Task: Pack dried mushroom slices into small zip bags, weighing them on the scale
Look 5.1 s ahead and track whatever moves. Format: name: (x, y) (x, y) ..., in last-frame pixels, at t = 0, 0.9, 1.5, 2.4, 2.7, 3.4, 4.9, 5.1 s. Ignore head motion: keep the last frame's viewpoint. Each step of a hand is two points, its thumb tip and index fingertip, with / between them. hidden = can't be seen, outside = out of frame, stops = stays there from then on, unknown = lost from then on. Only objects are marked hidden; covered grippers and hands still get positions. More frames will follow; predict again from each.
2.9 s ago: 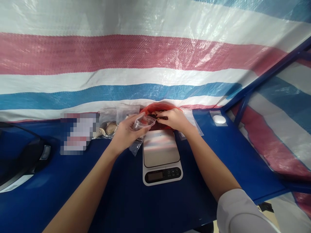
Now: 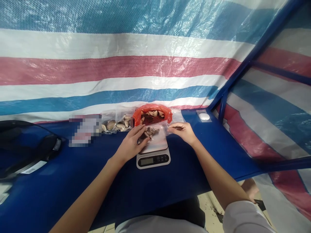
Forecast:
left hand: (150, 139)/(148, 127) (134, 144)/(135, 134) (134, 145)/(134, 134) (133, 140)/(135, 132) (143, 139)/(146, 130) (147, 136)/(149, 131) (149, 118)/(148, 121) (147, 120)/(147, 122)
right hand: (168, 130)/(168, 129) (174, 140)/(172, 131) (174, 140)/(172, 131) (176, 135)/(172, 128) (174, 129)/(171, 126) (166, 133)/(166, 128) (160, 116)/(158, 117) (159, 118)/(159, 119)

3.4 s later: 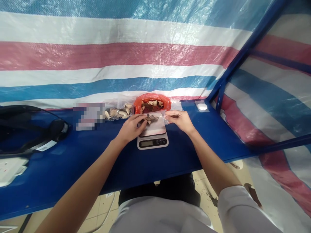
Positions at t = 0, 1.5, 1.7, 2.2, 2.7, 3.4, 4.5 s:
small clear zip bag of mushroom slices: (154, 119) (151, 119) (150, 121) (150, 121) (150, 123) (151, 124) (151, 127)
left hand: (146, 121)/(148, 117) (148, 103)/(147, 107) (146, 105)/(146, 108) (144, 106)/(144, 109) (143, 107)/(144, 110) (145, 109)/(145, 112) (150, 112)/(148, 113)
right hand: (164, 118)/(164, 114) (158, 102)/(157, 104) (158, 105)/(157, 107) (157, 106)/(158, 109) (155, 107)/(155, 110) (154, 107)/(154, 110) (153, 111)/(153, 115)

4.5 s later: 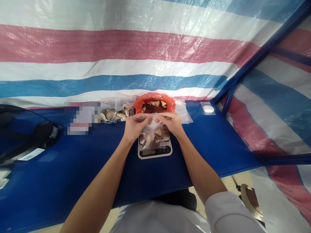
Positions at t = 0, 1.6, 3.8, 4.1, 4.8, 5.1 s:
small clear zip bag of mushroom slices: (153, 134) (152, 133) (114, 110) (113, 109) (110, 112) (110, 112)
left hand: (153, 118)/(151, 118) (152, 116)/(151, 118) (105, 109)/(109, 105) (108, 109)/(111, 105) (126, 125)/(129, 119) (133, 133)/(135, 125)

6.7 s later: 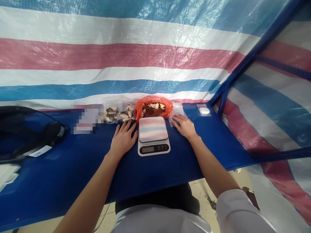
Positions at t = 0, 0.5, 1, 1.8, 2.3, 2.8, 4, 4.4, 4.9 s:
small clear zip bag: (178, 115) (177, 115) (177, 116) (150, 114) (137, 123) (143, 121) (140, 124) (142, 122) (147, 116)
left hand: (136, 131)/(136, 123) (135, 130)/(136, 123) (133, 122)/(137, 120) (140, 110)/(139, 113) (136, 109)/(136, 111) (140, 103)/(140, 105) (147, 107)/(144, 114) (142, 110)/(137, 116) (157, 118)/(147, 100)
right hand: (173, 121)/(171, 118) (178, 118)/(175, 117) (182, 115)/(179, 114) (160, 109)/(157, 109) (144, 102)/(141, 99) (149, 105)/(148, 108) (147, 108)/(149, 113) (153, 109)/(152, 113) (154, 107)/(153, 111)

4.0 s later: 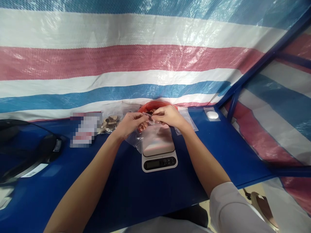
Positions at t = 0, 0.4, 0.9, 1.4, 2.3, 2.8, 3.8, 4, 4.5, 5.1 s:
small clear zip bag: (144, 135) (146, 132) (151, 125) (150, 123) (149, 124) (141, 121) (143, 120) (146, 119) (146, 121) (147, 123)
left hand: (151, 117)/(148, 124) (146, 119)/(140, 127) (162, 128)/(151, 107) (159, 124)/(152, 110) (159, 124)/(153, 110) (150, 116)/(146, 108) (152, 116)/(148, 108) (156, 115)/(152, 107) (154, 118)/(151, 111) (156, 121)/(154, 111)
right hand: (151, 118)/(154, 122) (158, 118)/(157, 122) (159, 116)/(157, 120) (159, 112)/(157, 113) (151, 117)/(149, 118) (164, 109)/(162, 109) (165, 113)/(161, 112) (165, 114)/(161, 114) (162, 115)/(160, 115) (160, 114)/(153, 109)

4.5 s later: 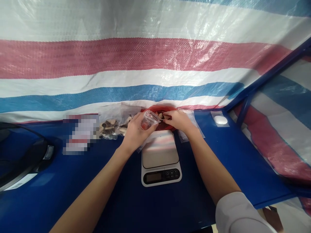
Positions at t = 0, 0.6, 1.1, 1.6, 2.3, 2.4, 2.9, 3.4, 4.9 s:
dark dried mushroom slice: (164, 117) (161, 117) (157, 123) hidden hidden hidden hidden hidden hidden
brown dried mushroom slice: hidden hidden hidden hidden hidden hidden (166, 117) (169, 114) (157, 122)
left hand: (157, 124)/(153, 116) (159, 127)/(157, 116) (161, 133)/(160, 116) (160, 128)/(156, 111) (157, 128)/(153, 111) (158, 129)/(153, 110) (158, 130)/(154, 111) (158, 130)/(153, 112) (160, 132)/(156, 112)
right hand: (165, 119)/(163, 119) (164, 120)/(155, 114) (160, 129)/(157, 133) (159, 123)/(151, 118) (167, 117)/(165, 119) (166, 116)/(165, 118) (166, 118)/(164, 119) (163, 116)/(160, 118) (153, 124)/(150, 129)

